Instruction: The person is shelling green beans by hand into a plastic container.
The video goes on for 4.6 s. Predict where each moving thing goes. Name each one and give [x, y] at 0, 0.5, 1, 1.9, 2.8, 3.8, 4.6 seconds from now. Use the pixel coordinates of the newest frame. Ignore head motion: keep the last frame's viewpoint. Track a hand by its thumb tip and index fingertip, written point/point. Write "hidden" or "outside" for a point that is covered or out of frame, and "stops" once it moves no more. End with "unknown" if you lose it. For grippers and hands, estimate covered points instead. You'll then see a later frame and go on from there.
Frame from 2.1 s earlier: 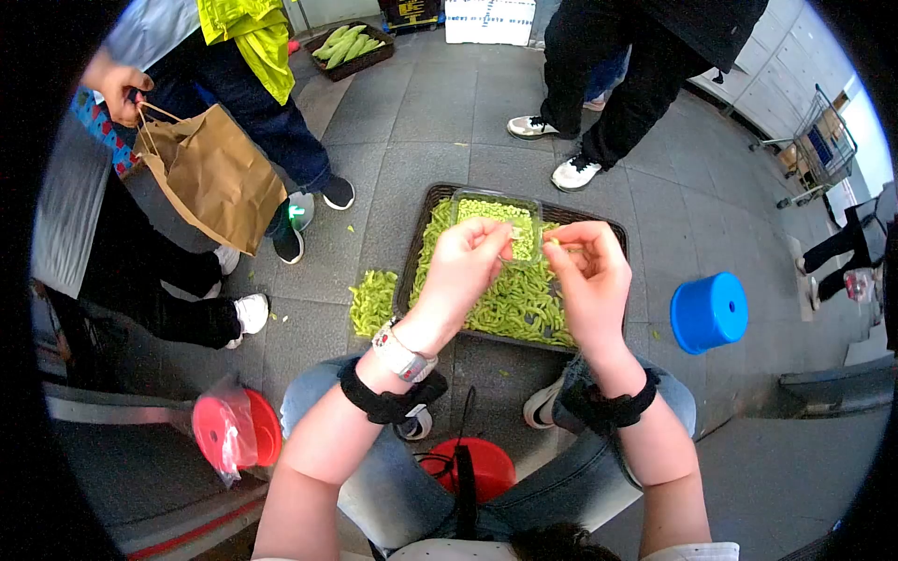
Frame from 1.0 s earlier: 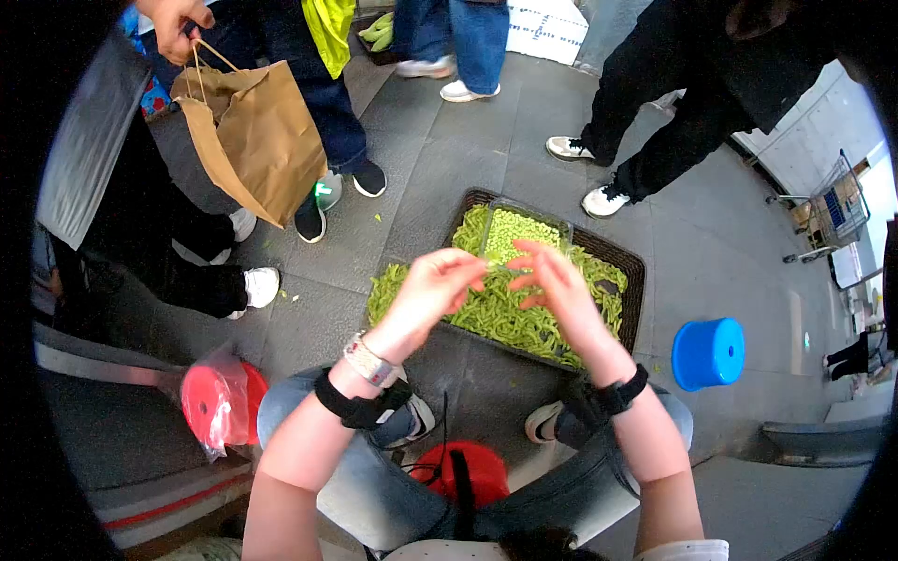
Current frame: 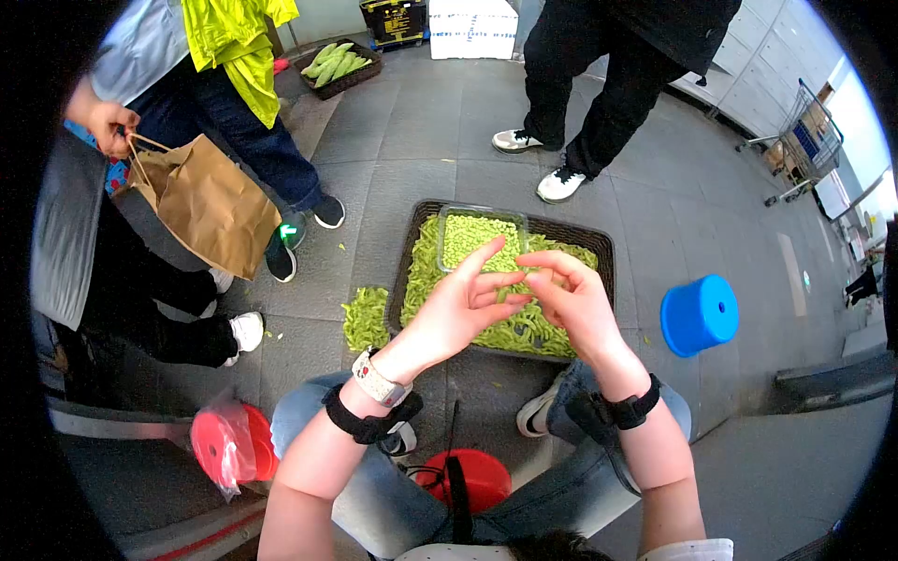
green bean pod: [522, 286] [516, 291] [531, 277] [489, 243] [510, 273] [518, 283] hidden
left hand: [513, 307]/[503, 242] [528, 307]/[525, 244] [523, 281]/[531, 275] [474, 230]/[487, 223] [517, 282]/[524, 261] [513, 288]/[526, 271] [510, 294]/[514, 279]
right hand: [533, 277]/[524, 268] [526, 279]/[527, 278] [534, 266]/[535, 266] [533, 273]/[526, 290] [514, 284]/[514, 272] [503, 297]/[501, 296] [512, 289]/[531, 287]

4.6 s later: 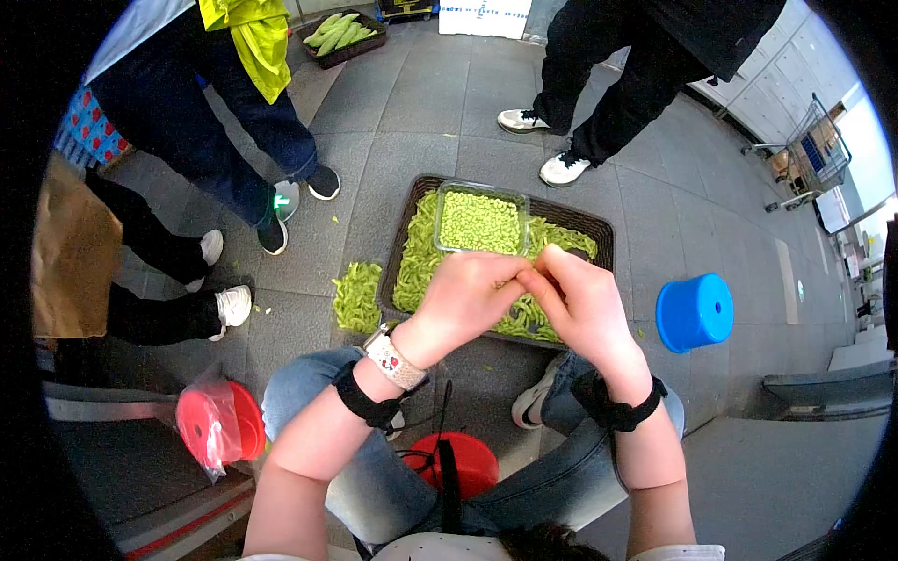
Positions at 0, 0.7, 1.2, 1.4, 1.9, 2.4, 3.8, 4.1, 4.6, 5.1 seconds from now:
left hand: [522, 282]/[528, 266] [516, 294]/[508, 295] [513, 298]/[504, 300] [512, 310]/[499, 313] [517, 338]/[506, 350] [515, 286]/[524, 264] [519, 282]/[527, 270] [516, 280]/[522, 275] [506, 276]/[516, 257] [515, 280]/[522, 266]
right hand: [527, 277]/[547, 276] [516, 286]/[533, 281] [513, 288]/[526, 288] [510, 297]/[520, 302] [503, 313]/[506, 331] [552, 256]/[530, 269] [534, 286]/[538, 280] [538, 282]/[545, 279] [533, 281]/[540, 281] [548, 270]/[542, 276]

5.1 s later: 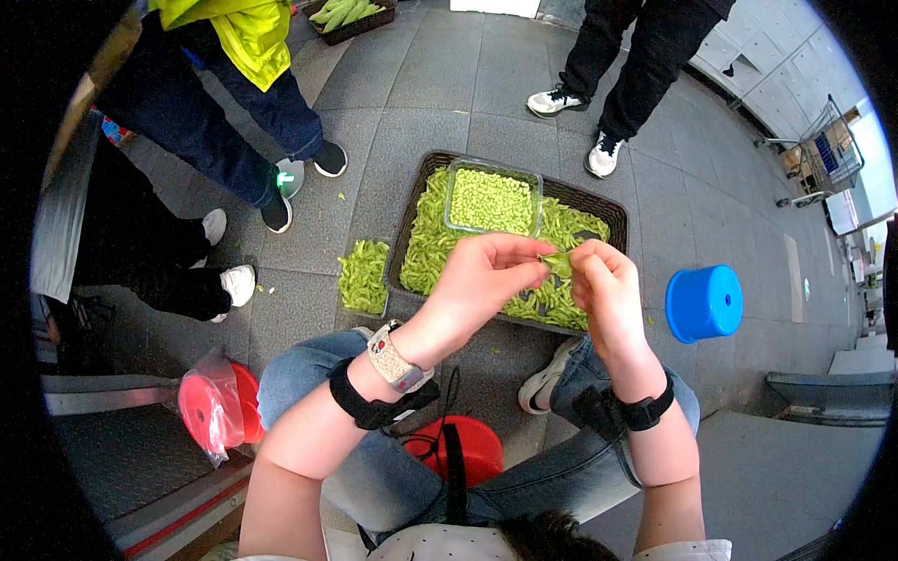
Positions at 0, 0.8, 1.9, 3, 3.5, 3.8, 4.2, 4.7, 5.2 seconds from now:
green bean pod: [557, 262] [526, 269] [448, 304] hidden hidden hidden hidden hidden hidden
left hand: [543, 268]/[549, 253] [518, 270]/[520, 268] [435, 306]/[442, 304] [357, 273]/[363, 273] [353, 283]/[351, 281] [395, 241]/[394, 232] [473, 195]/[477, 186] [459, 183]/[448, 181] [357, 252]/[353, 252]
right hand: [577, 259]/[570, 264] [534, 274]/[545, 265] [462, 295]/[450, 297] [531, 245]/[517, 256] [490, 292]/[494, 285] [485, 298]/[494, 282] [495, 295]/[496, 283] [494, 286]/[500, 284] [520, 259]/[526, 257]

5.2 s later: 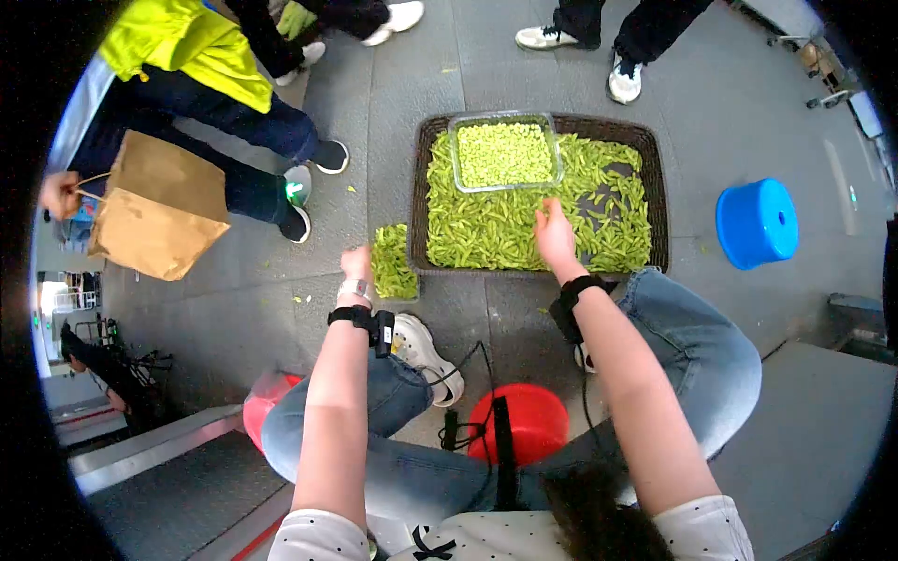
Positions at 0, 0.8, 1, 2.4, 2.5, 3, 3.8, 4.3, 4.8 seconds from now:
green bean pod: [543, 209] [520, 319] [500, 301] hidden hidden hidden [521, 242] [522, 241] [510, 236]
left hand: [370, 245]/[368, 245] [502, 320]/[480, 343] [487, 274]/[487, 322] [506, 238]/[500, 268] [513, 241]/[502, 264] [505, 238]/[522, 266] [476, 217]/[500, 260] [486, 216]/[499, 251] [490, 212]/[506, 238]
right hand: [538, 212]/[546, 208] [497, 348]/[514, 325] [489, 316]/[508, 297] [525, 233]/[530, 291] [527, 226]/[544, 291] [526, 226]/[536, 236] [577, 198]/[539, 227] [519, 245]/[519, 256] [531, 224]/[530, 248]

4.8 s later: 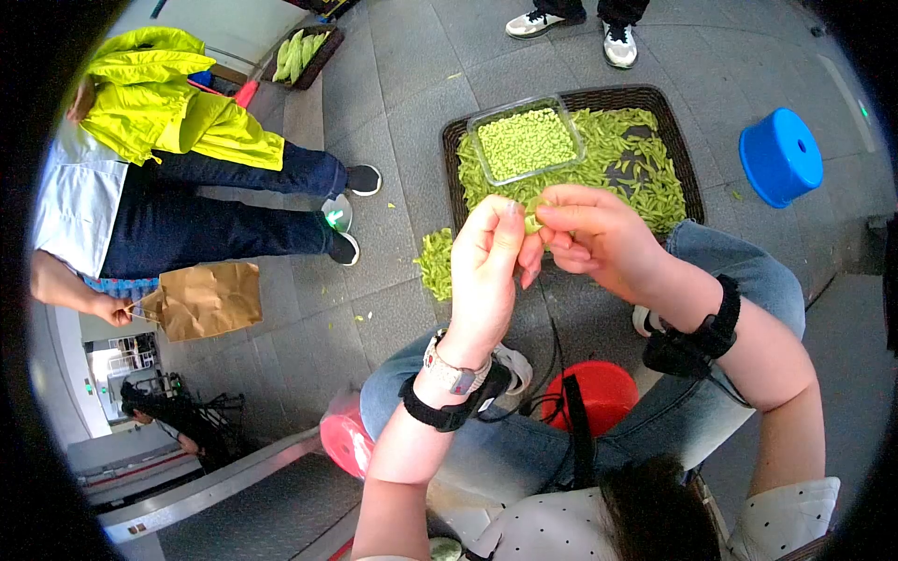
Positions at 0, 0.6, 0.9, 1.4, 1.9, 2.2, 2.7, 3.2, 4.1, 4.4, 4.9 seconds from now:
green bean pod: [532, 220] [530, 219] [542, 210] [545, 229] [552, 243] [556, 246] [553, 247] [558, 235] [554, 225] [532, 234] hidden
shelled green beans: hidden hidden hidden hidden hidden hidden hidden hidden [568, 261] [572, 267] [570, 298]
left hand: [511, 204]/[530, 223] [498, 213]/[527, 212] [523, 213]/[546, 204] [519, 241]/[532, 222] [528, 257]/[531, 234] [541, 259]/[545, 236] [528, 257]/[546, 243] [541, 263]/[550, 243] [568, 280]/[561, 249] [536, 258]/[516, 224] [461, 265]/[460, 248]
right hand: [547, 207]/[552, 227] [550, 206]/[567, 228] [561, 192]/[563, 211] [561, 226]/[559, 236] [563, 254]/[563, 254] [565, 252]/[563, 257] [567, 250]/[558, 249] [572, 238]/[563, 238] [580, 223]/[560, 227] [573, 227]/[553, 236] [551, 271]/[545, 279]

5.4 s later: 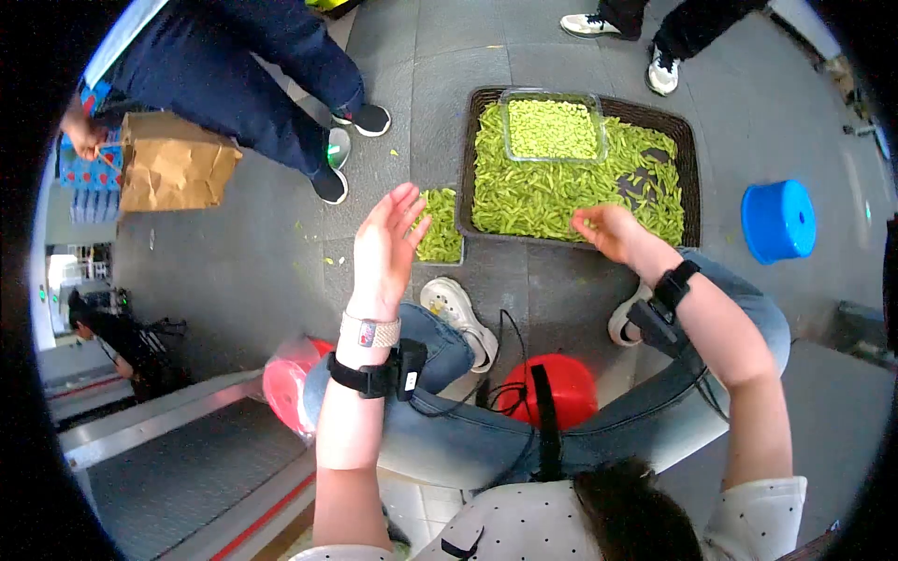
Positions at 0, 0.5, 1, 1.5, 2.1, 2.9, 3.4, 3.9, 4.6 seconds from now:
handful of green bean pods: hidden hidden hidden hidden [563, 207] [584, 195] [602, 135] [617, 167] [647, 149]
green bean pod: hidden hidden hidden hidden hidden hidden hidden [600, 173] [580, 172]
left hand: [388, 198]/[402, 189] [341, 151]/[360, 138] [361, 151]/[365, 140] [376, 146]/[385, 132] [379, 138]/[392, 125] [398, 128]/[415, 116] [532, 137]/[542, 129] [601, 169]/[609, 162] [566, 161]/[572, 163]
right hand: [586, 213]/[583, 209] [577, 136]/[567, 146] [510, 219]/[498, 204] [528, 212]/[533, 203] [559, 201]/[559, 190] [580, 190]/[578, 179] [615, 119]/[593, 116] [620, 163]/[601, 145] [644, 134]/[637, 138]

